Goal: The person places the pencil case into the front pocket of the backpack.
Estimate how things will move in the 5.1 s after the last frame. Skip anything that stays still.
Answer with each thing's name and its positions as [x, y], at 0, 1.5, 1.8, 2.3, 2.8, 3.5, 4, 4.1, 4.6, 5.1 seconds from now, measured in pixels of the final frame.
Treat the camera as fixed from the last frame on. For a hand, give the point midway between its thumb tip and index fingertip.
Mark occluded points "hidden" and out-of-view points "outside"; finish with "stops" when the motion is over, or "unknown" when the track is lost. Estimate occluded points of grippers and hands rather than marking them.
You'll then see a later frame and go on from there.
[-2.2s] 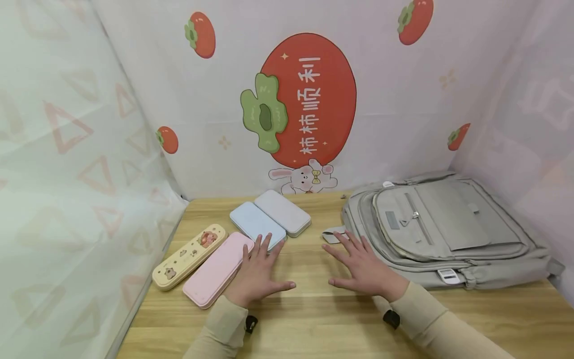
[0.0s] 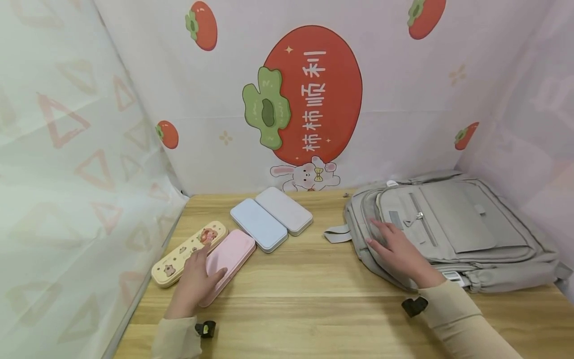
pink pencil case: [226, 261] [221, 266] [221, 266] [220, 264] [218, 263] [215, 262] [205, 262] [206, 261] [232, 256] [256, 248]
left hand: [215, 259] [197, 286] [199, 286] [196, 284] [191, 285] [182, 282] [174, 280] [174, 279] [199, 269] [220, 258]
right hand: [371, 229] [394, 228] [393, 234] [394, 237] [394, 234] [398, 231] [398, 230] [398, 229] [401, 227] [402, 226]

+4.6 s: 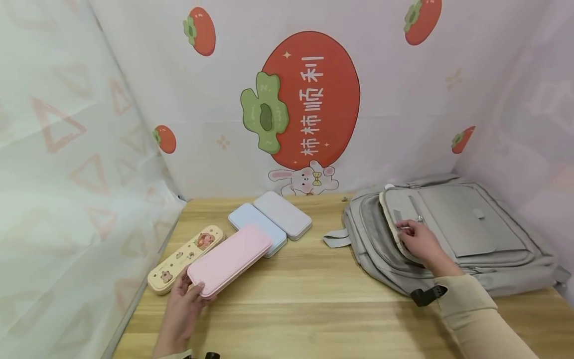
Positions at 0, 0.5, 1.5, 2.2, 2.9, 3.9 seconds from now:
pink pencil case: [230, 260] [253, 252] [289, 253] [316, 250] [336, 248] [358, 250]
gray backpack: [448, 232] [447, 233] [440, 241] [434, 244] stops
left hand: [196, 274] [218, 263] [254, 260] [281, 251] [300, 246] [324, 248]
right hand: [400, 230] [401, 229] [393, 229] [394, 227] [418, 220] [436, 217]

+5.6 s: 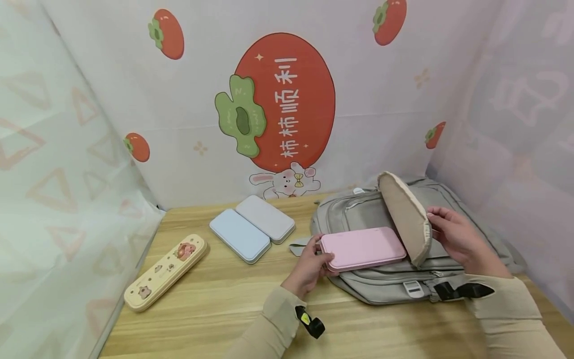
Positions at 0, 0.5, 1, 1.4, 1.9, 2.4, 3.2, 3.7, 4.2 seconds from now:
pink pencil case: [362, 248] [369, 246] [377, 244] [380, 242] stops
left hand: [330, 246] [336, 243] [350, 240] [358, 239] [366, 240] [374, 241] [371, 245] [355, 242] [314, 231]

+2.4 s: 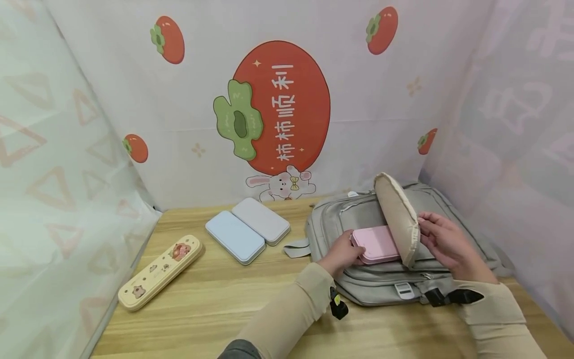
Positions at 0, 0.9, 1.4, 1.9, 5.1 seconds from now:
left hand: [366, 243] [363, 246] [348, 244] [308, 232] [127, 286]

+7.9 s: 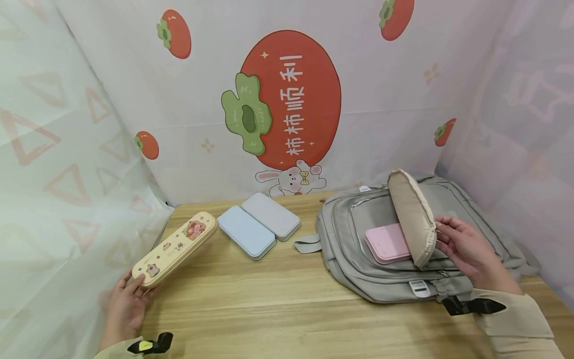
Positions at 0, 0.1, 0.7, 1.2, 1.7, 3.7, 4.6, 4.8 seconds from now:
yellow cartoon pencil case: [175, 250] [176, 249] [186, 245] [198, 239] [208, 236] [241, 229] [266, 223] [270, 223]
left hand: [138, 269] [138, 268] [148, 263] [160, 253] [171, 247] [203, 237] [230, 228] [233, 228]

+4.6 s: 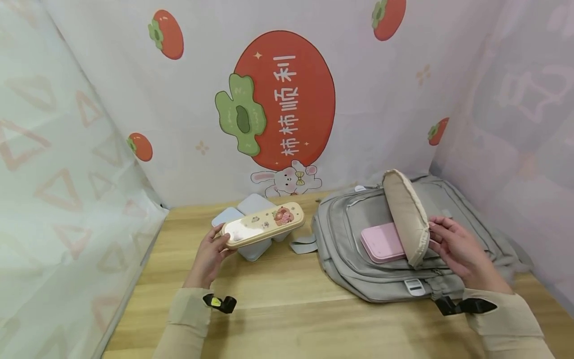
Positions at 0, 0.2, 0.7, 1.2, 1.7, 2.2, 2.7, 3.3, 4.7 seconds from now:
yellow cartoon pencil case: [262, 224] [265, 224] [281, 220] [296, 220] [308, 221] [317, 221] [328, 219] [342, 218] [368, 212]
left hand: [225, 230] [228, 230] [246, 224] [260, 223] [273, 221] [283, 219] [295, 217] [311, 218] [341, 210]

